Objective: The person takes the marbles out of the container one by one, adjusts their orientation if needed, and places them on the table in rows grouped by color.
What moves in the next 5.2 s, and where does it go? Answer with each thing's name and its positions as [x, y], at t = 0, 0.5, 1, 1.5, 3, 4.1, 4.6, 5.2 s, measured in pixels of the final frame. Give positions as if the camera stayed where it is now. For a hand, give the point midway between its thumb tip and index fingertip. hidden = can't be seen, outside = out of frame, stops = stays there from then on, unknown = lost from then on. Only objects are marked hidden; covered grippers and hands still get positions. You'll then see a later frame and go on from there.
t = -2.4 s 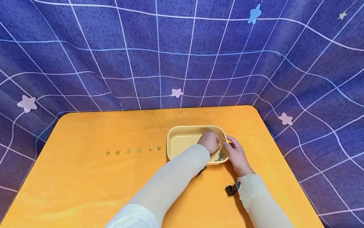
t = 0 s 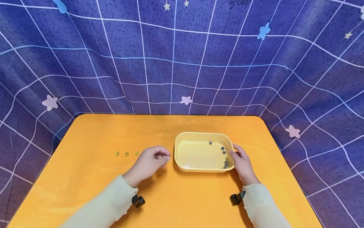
yellow glass marble: [170, 156] [140, 151] [114, 145] [107, 148] [108, 153] hidden [108, 153] [108, 153]
left hand: [166, 157] [136, 152] [109, 144] [103, 147] [106, 152] [123, 145] [167, 147] [206, 152]

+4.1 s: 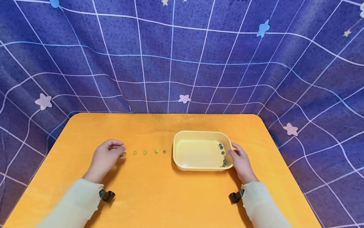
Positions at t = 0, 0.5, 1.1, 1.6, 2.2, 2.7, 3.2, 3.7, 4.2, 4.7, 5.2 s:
left hand: [121, 145] [165, 146] [205, 151] [221, 152] [219, 153] [217, 158] [218, 163] stops

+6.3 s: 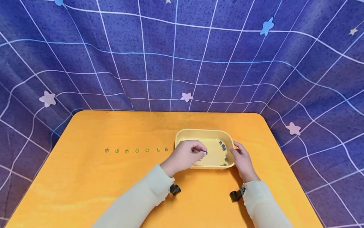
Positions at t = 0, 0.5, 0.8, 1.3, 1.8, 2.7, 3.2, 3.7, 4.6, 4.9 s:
blue glass marble: [206, 153] [179, 143] [168, 141] [169, 154] [167, 158] stops
left hand: [202, 153] [175, 143] [165, 142] [165, 155] [164, 158] [165, 160] [165, 160] [165, 157] [221, 158] [224, 157]

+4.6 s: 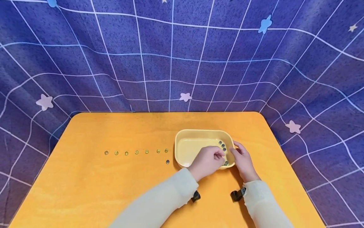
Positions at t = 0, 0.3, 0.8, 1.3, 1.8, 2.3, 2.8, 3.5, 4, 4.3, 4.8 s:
left hand: [221, 158] [224, 157] [222, 159] [223, 163] [222, 164] [222, 163] [219, 157] [210, 156] [192, 155] [177, 154] [158, 154]

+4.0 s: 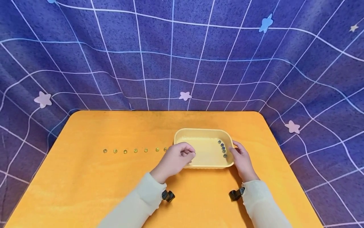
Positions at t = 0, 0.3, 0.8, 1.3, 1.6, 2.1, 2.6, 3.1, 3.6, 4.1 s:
left hand: [191, 154] [176, 153] [157, 153] [154, 157] [154, 160] [155, 161] [155, 161] [154, 159] [186, 157] [217, 154]

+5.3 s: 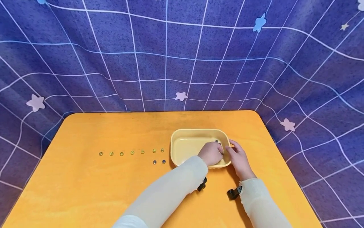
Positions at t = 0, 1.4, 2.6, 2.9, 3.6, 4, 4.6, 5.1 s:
blue glass marble: hidden hidden [172, 159] [147, 159] [144, 162] stops
left hand: [219, 156] [219, 156] [169, 161] [144, 159] [140, 162] stops

